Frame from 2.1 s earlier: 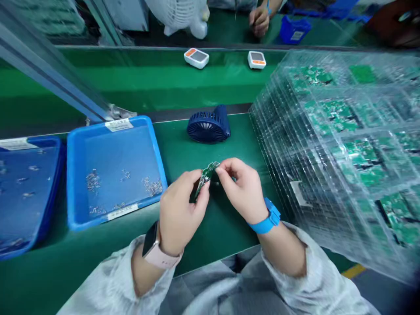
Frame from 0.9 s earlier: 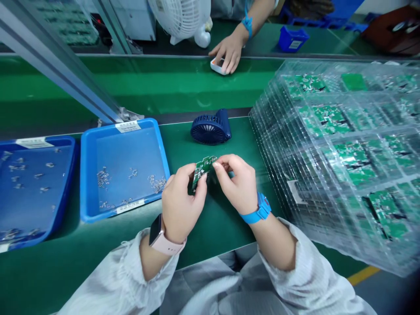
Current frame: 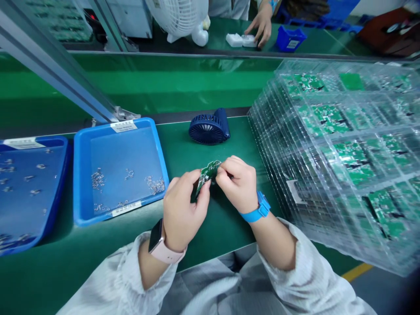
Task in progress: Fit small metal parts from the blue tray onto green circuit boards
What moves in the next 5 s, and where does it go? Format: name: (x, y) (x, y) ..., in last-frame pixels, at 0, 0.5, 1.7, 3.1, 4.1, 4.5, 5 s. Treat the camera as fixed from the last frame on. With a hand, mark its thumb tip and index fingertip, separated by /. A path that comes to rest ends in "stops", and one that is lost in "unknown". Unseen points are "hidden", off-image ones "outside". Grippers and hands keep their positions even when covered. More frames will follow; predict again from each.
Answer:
green circuit board: (208, 174) (208, 175) outside (381, 105) (394, 99) (397, 107) (380, 112)
left hand: (207, 183)/(207, 175) (208, 184)/(207, 176) (222, 198)/(227, 180) (223, 196)/(226, 180) (224, 197)/(226, 183) stops
right hand: (220, 170)/(225, 184) (220, 169)/(225, 182) outside (397, 97)/(386, 96) (407, 92)/(394, 94) outside/(392, 102) (399, 95)/(376, 99)

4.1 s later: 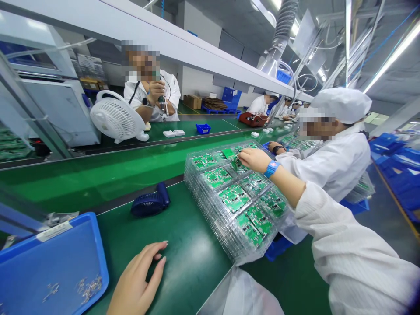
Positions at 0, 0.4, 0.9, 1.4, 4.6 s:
right hand: (239, 159)/(239, 159) (242, 159)/(240, 162) (239, 160)/(236, 161) (248, 163)/(243, 163) (103, 270)/(78, 292)

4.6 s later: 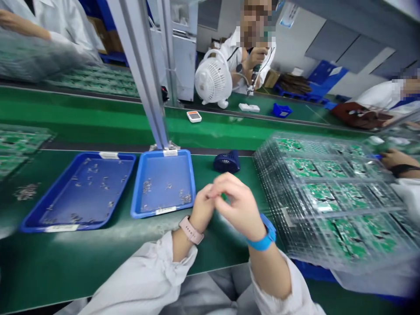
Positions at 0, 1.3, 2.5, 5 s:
right hand: (214, 193)/(205, 197) (247, 194)/(249, 195) (245, 195)/(247, 198) (156, 197)/(157, 194)

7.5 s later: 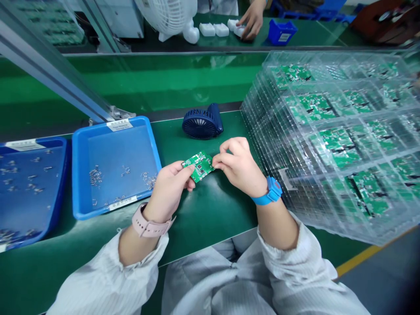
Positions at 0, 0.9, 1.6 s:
green circuit board: (199, 166) (215, 176) (383, 47)
left hand: (198, 166)/(194, 171) (213, 182)/(212, 170) (213, 176)/(219, 167)
right hand: (216, 160)/(214, 168) (243, 179)/(242, 179) outside/(416, 19)

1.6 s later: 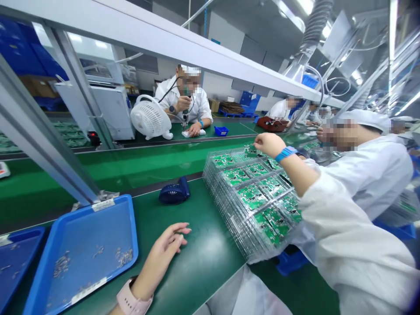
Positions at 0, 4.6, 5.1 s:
right hand: (256, 144)/(256, 144) (144, 253)/(142, 253) (148, 246)/(147, 254)

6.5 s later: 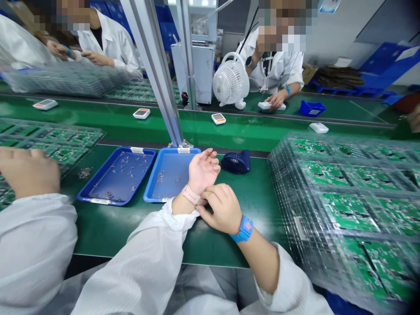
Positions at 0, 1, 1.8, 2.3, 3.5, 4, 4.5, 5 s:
dark blue handheld fan: (236, 162) (227, 165) (230, 166) (239, 186) (219, 162) (223, 167) (231, 164) (234, 165)
left hand: (208, 152)/(211, 151) (231, 156)/(218, 147) (232, 159)/(223, 151) (246, 172)/(241, 159) (222, 151)/(213, 138) (218, 152)/(210, 151) (231, 161)/(224, 147) (238, 167)/(230, 150)
right hand: (198, 206)/(199, 201) (232, 179)/(232, 163) (243, 168)/(252, 154) (248, 172)/(245, 157) (227, 181)/(225, 170) (233, 177)/(238, 156) (234, 176)/(240, 159) (239, 177)/(243, 163)

